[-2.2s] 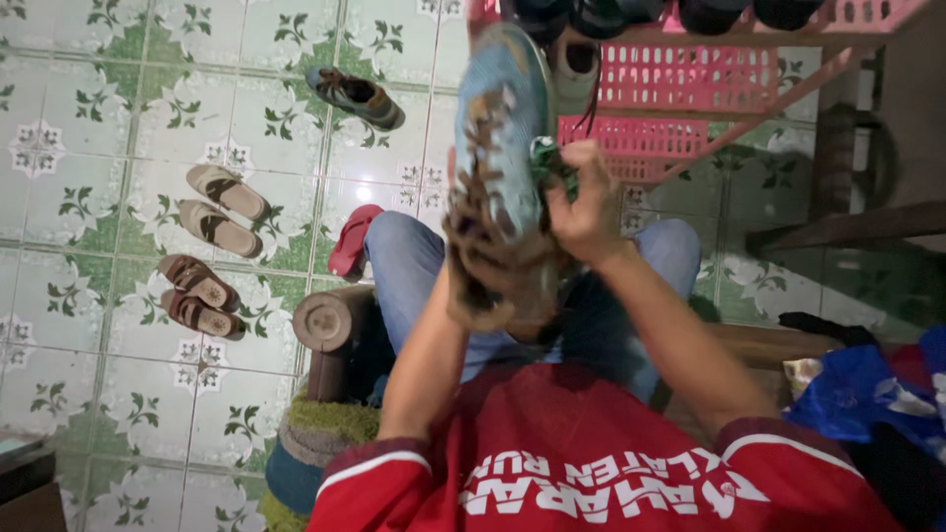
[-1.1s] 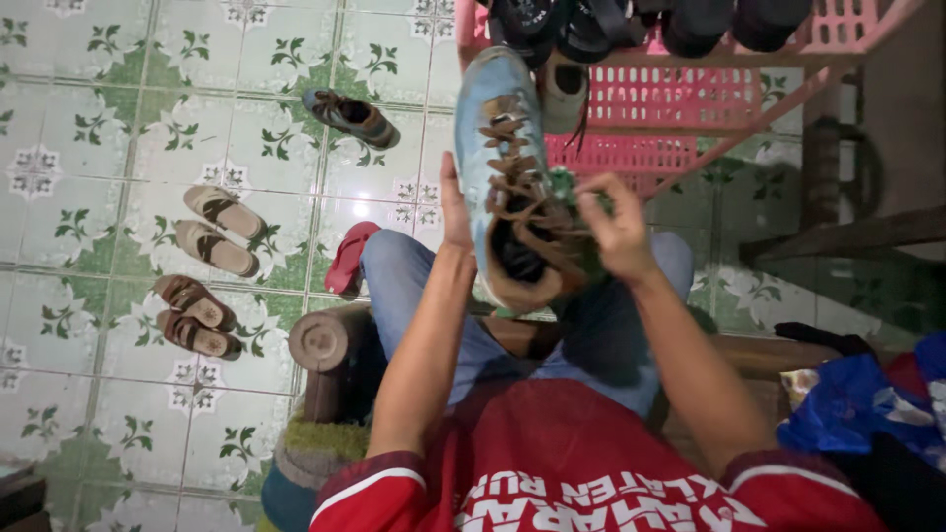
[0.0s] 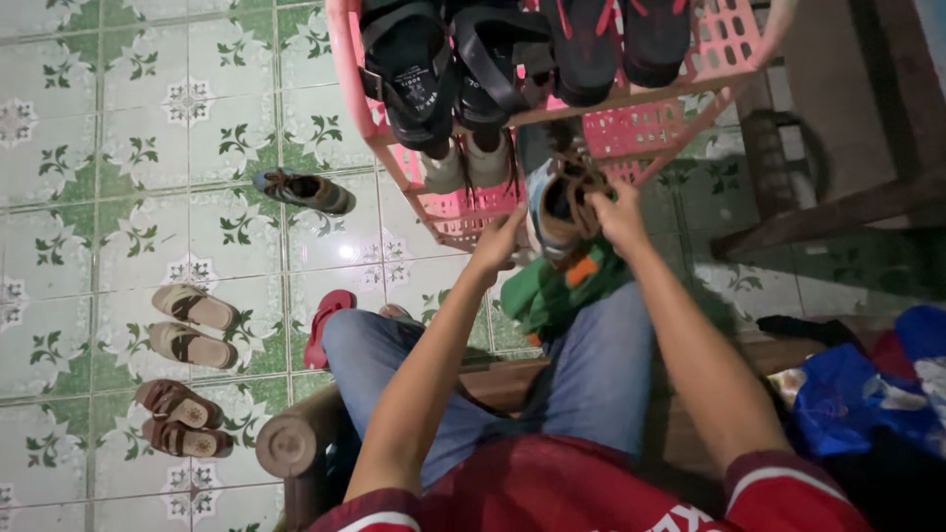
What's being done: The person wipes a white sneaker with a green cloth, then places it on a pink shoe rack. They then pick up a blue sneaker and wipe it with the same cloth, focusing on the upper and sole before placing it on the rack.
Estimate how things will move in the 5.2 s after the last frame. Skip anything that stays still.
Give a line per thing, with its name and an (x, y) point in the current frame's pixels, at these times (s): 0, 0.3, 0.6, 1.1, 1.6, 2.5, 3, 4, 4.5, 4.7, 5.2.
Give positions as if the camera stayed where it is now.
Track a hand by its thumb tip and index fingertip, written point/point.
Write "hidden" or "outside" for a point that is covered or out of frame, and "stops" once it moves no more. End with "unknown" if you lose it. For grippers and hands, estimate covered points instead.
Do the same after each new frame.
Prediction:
blue sneaker with brown laces: (559, 199) (557, 163) (543, 145) (508, 83) stops
blue sneaker with brown laces: (306, 191) (306, 191) (306, 191) (306, 191) (306, 191) (306, 191) (306, 191) (338, 190) (306, 129) (306, 126) (396, 156)
green cloth with orange patch: (559, 287) (573, 236) (575, 193) (570, 213) (486, 200) (438, 192) (415, 222) (411, 217) (396, 189) (403, 187) (484, 259)
left hand: (521, 207)/(518, 218) (505, 195)/(507, 203) (473, 205)/(477, 213) (462, 230)/(454, 225) (484, 229)/(483, 200) (386, 178)/(367, 175) (386, 207)/(368, 197) (332, 161)/(325, 171) (285, 128)/(280, 157) (284, 153)/(268, 191) (347, 288)/(322, 313)
right hand: (591, 196)/(590, 182) (586, 145)/(594, 156) (580, 102)/(579, 114) (592, 150)/(591, 152) (473, 140)/(480, 110) (444, 139)/(443, 127) (435, 194)/(437, 183) (421, 186)/(423, 178) (392, 136)/(390, 121) (380, 99)/(369, 115) (461, 159)/(434, 149)

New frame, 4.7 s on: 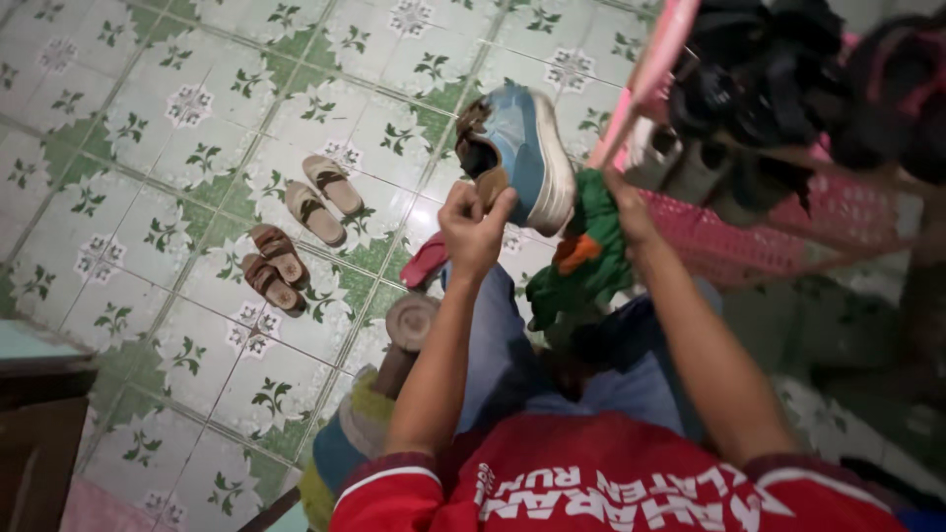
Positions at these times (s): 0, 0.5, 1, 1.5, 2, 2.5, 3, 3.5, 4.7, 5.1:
blue sneaker with brown laces: (516, 160) outside outside outside outside outside outside outside outside outside
green cloth with orange patch: (579, 259) (671, 401) (693, 479) (837, 521) (753, 467) (708, 481) (729, 513) (749, 469) (725, 488) (649, 470)
left hand: (508, 192)/(474, 220) (562, 396)/(516, 401) (562, 358)/(615, 312) (593, 373)/(634, 344) (597, 413)/(633, 390) (578, 387)/(621, 353) (583, 396)/(621, 375) (579, 415)/(629, 371) (610, 404)/(630, 406) (604, 393)/(628, 387)
right hand: (606, 170)/(581, 175) (716, 300)/(671, 263) (680, 428)/(714, 357) (928, 522)/outside (765, 462)/(774, 426) (695, 490)/(711, 461) (730, 474)/(760, 473) (734, 452)/(762, 439) (715, 443)/(716, 416) (639, 498)/(636, 466)

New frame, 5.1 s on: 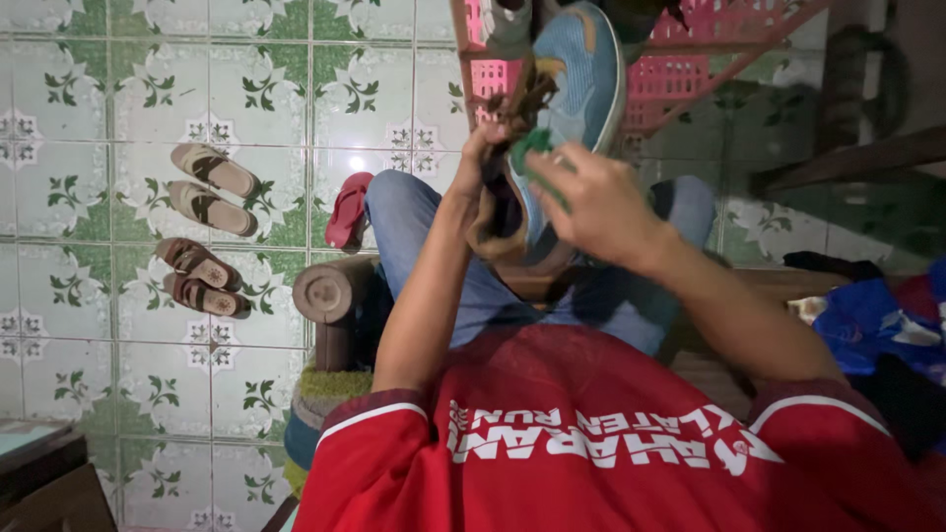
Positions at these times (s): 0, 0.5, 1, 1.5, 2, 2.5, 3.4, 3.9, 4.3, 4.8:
blue sneaker with brown laces: (554, 130) (551, 149) (535, 128) (536, 155) (525, 140) (548, 187) (551, 190) (552, 178) (555, 174) (547, 167)
green cloth with orange patch: (538, 160) (603, 142) (534, 242) (607, 102) (559, 212) (665, 108) (660, 106) (616, 130) (662, 149) (608, 150)
left hand: (499, 133)/(525, 126) (503, 130)/(526, 134) (477, 118)/(508, 103) (479, 139)/(522, 93) (458, 135)/(497, 96) (499, 207)/(524, 172) (507, 210)/(536, 156) (514, 201)/(540, 140) (515, 199)/(545, 158) (507, 191)/(538, 137)
right hand: (537, 191)/(526, 161) (587, 125)/(584, 93) (557, 252)/(523, 249) (586, 152)/(609, 90) (577, 243)/(555, 213) (656, 65)/(664, 42) (661, 68)/(668, 41) (609, 142)/(608, 110) (674, 57)/(674, 26) (597, 154)/(598, 117)

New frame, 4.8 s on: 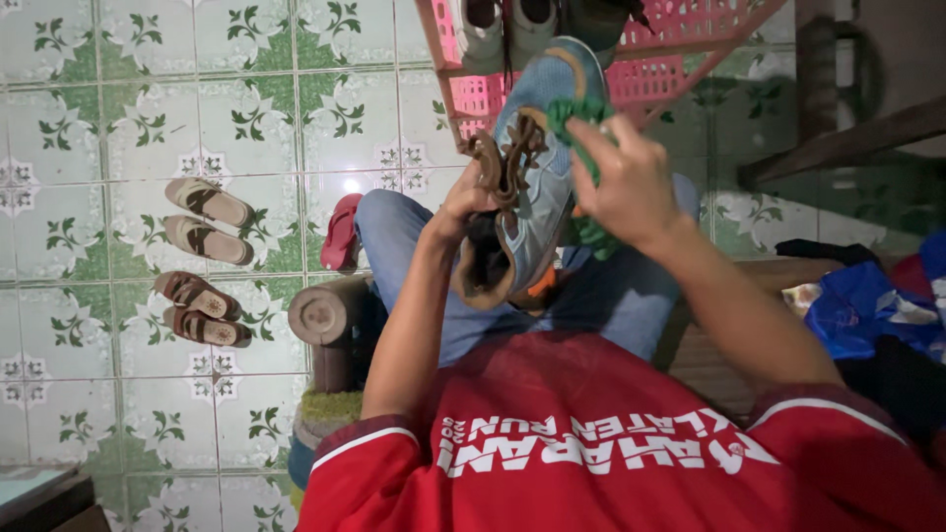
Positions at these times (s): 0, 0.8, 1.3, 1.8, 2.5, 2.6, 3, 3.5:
blue sneaker with brown laces: (529, 174) (530, 171) (538, 206) (514, 180) (533, 212) (537, 204) (528, 176) (525, 176)
green cloth with orange patch: (582, 155) (561, 207) (640, 137) (575, 118) (645, 143) (651, 136) (588, 113) (587, 156)
left hand: (490, 201)/(519, 146) (506, 205)/(513, 165) (492, 234)/(516, 178) (458, 199)/(485, 160) (493, 229)/(522, 194) (488, 223)/(515, 191) (471, 181)/(499, 150) (469, 174)/(493, 144)
right hand: (573, 160)/(570, 124) (567, 221)/(554, 192) (626, 83)/(623, 54) (574, 131)/(567, 92) (619, 77)/(618, 50) (623, 65)/(624, 44) (589, 137)/(590, 94) (591, 132)/(579, 92)

